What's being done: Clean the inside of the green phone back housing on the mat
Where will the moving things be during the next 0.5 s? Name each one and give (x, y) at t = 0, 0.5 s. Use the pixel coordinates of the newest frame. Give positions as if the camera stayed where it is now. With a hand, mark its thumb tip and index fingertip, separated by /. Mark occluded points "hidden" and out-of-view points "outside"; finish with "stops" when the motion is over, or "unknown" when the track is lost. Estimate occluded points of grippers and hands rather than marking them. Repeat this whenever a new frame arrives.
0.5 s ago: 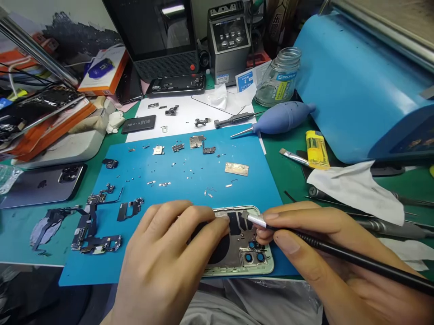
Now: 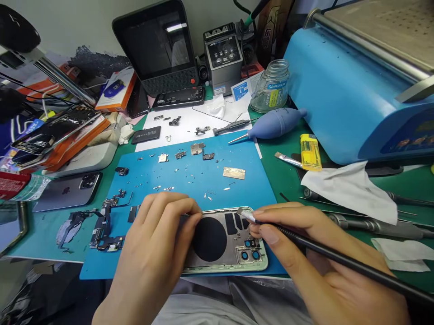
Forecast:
left hand: (195, 214)/(203, 218) (206, 226)/(208, 234)

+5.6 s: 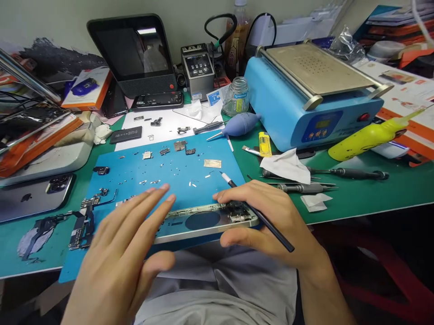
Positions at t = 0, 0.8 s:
black-handled craft knife: (258, 213) (290, 193)
right hand: (214, 244)/(220, 203) (261, 191)/(250, 174)

